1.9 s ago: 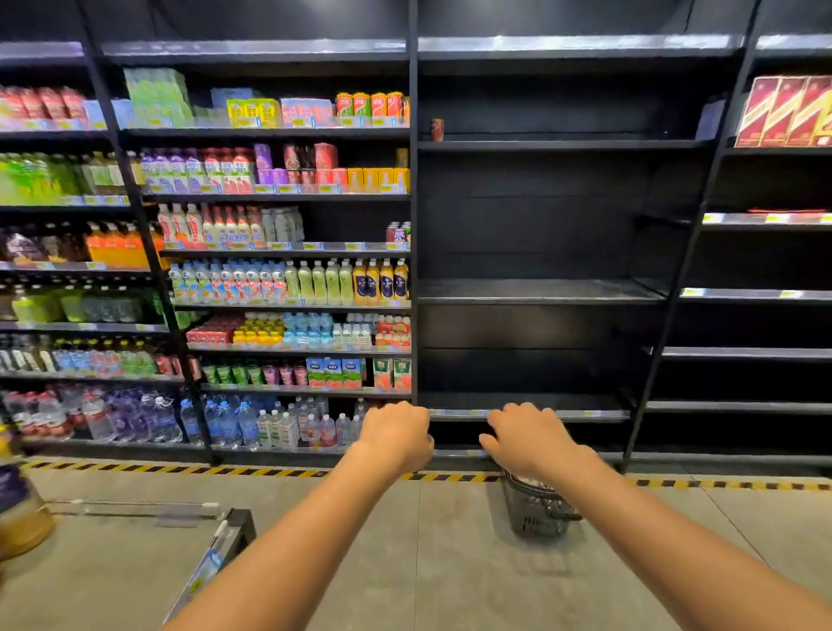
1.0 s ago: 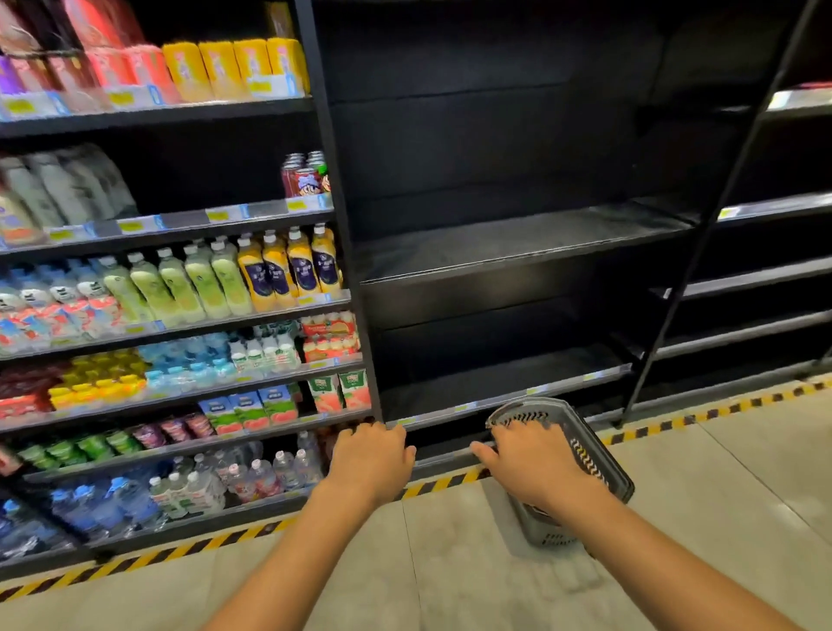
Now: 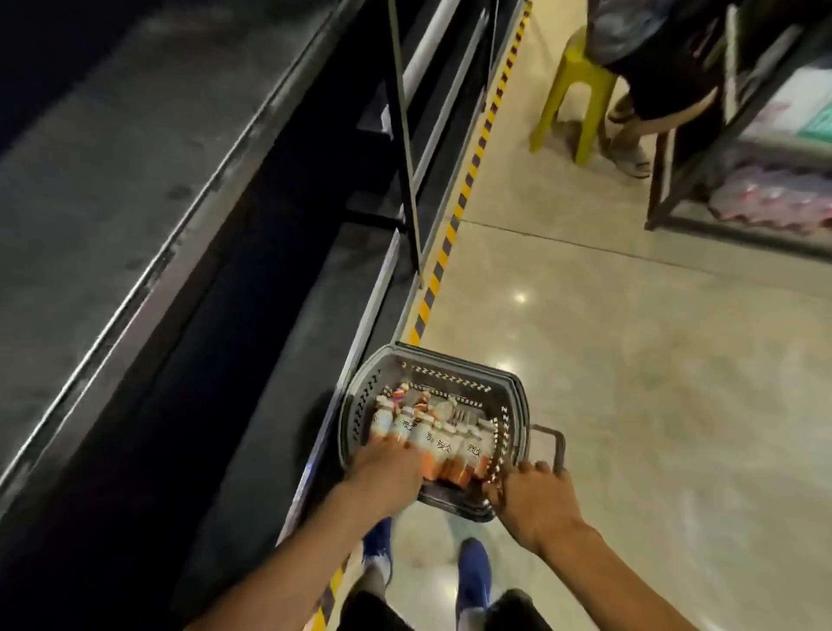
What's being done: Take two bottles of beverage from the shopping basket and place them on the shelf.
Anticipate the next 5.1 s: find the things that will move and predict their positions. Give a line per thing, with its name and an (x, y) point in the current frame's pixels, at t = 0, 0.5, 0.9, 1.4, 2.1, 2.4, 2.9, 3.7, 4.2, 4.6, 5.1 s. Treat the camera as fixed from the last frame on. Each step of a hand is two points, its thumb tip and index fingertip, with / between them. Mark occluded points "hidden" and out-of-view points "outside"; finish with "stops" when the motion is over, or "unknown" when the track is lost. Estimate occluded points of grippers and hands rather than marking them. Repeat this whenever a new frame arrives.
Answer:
white and orange latte bottle: (421, 436) (421, 436) (426, 437) (439, 437) (355, 429) outside hidden hidden hidden hidden hidden
white and orange latte bottle: (478, 449) (478, 449) (469, 453) (469, 435) (458, 403) outside hidden hidden hidden hidden hidden
left hand: (418, 462)/(415, 452) (424, 439)/(414, 434) (447, 432)/(421, 434) (450, 429)/(446, 428) (383, 402)/(363, 406) outside unknown
right hand: (488, 480)/(501, 472) (443, 443)/(456, 447) (455, 438)/(480, 458) (460, 422)/(465, 433) (430, 378)/(451, 380) (155, 626)/(205, 578) unknown

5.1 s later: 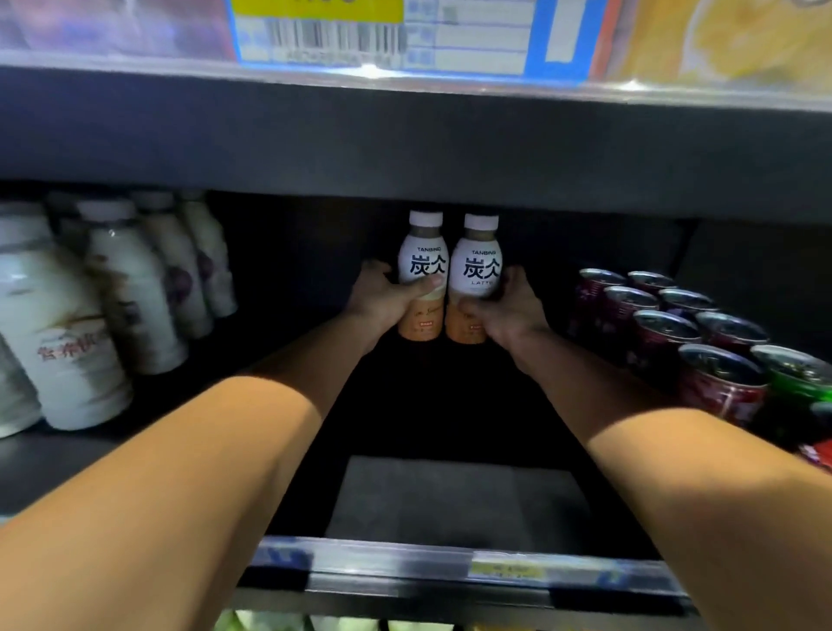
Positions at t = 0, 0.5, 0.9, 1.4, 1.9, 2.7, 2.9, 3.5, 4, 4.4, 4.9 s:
white and orange latte bottle: (421, 277) (419, 270) (419, 270) (430, 257) stops
left hand: (449, 273)/(406, 272) (434, 272)/(400, 272) (437, 265)/(388, 267) (563, 466)/(535, 457) unknown
right hand: (453, 298)/(489, 276) (449, 297)/(484, 270) (442, 301)/(500, 268) (699, 497)/(726, 521) unknown

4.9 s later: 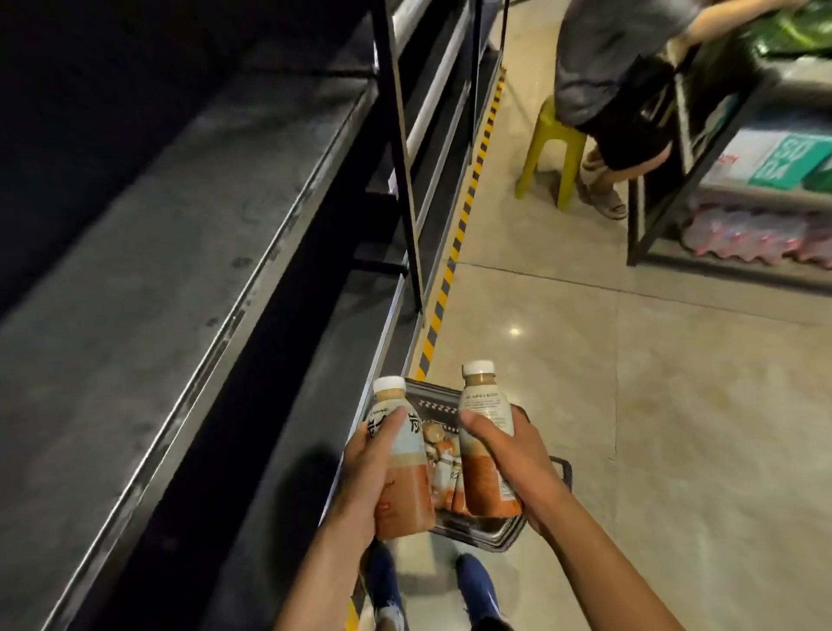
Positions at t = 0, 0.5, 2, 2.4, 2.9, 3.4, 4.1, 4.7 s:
white and orange latte bottle: (399, 458) outside hidden hidden hidden hidden hidden hidden
white and orange latte bottle: (487, 440) outside hidden hidden hidden hidden hidden hidden
left hand: (413, 410)/(412, 420) outside unknown
right hand: (459, 414)/(467, 412) outside unknown

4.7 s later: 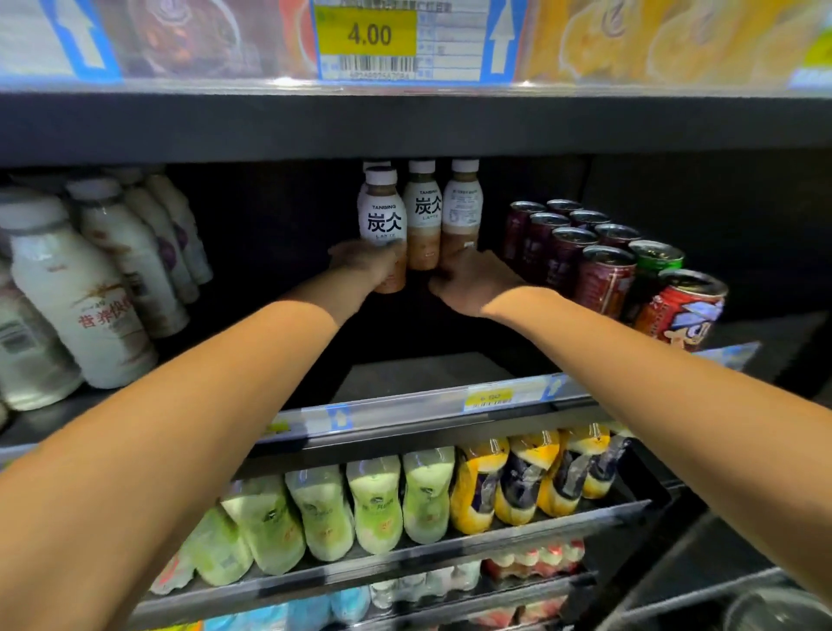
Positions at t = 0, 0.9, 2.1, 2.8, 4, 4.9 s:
brown Nescafe coffee bottle: hidden hidden outside outside outside (677, 558)
left hand: (408, 244)/(380, 253) outside outside outside outside (792, 540)/(637, 503)
right hand: (433, 279)/(440, 269) outside outside outside outside outside/(785, 459)

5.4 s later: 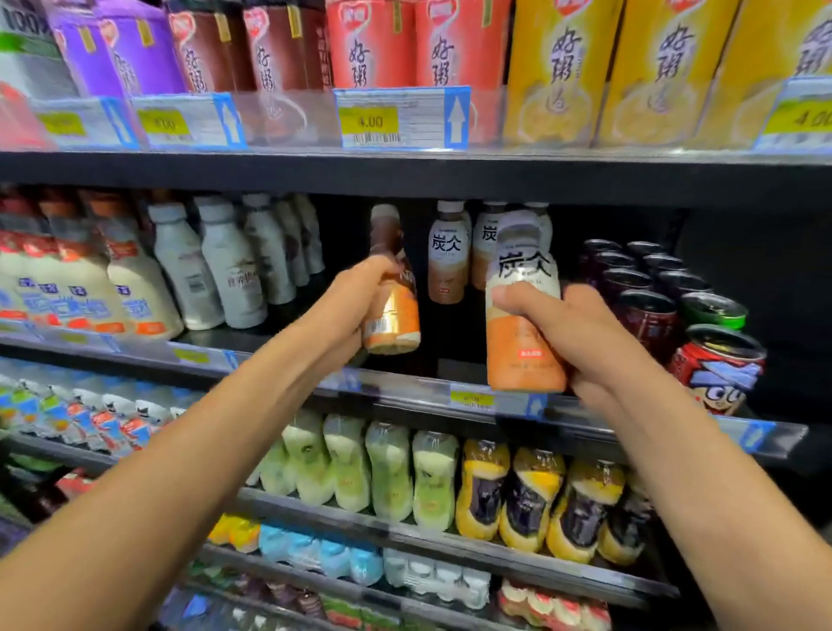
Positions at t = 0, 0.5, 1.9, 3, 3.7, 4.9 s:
brown Nescafe coffee bottle: (389, 282) (391, 253) (412, 238) hidden hidden hidden
white and orange latte bottle: (524, 306) (491, 271) (485, 254) hidden hidden hidden
left hand: (404, 270)/(405, 276) (412, 260)/(399, 253) (424, 246)/(407, 243) outside outside outside
right hand: (495, 299)/(504, 306) (462, 284)/(490, 261) (464, 274)/(500, 263) outside outside outside

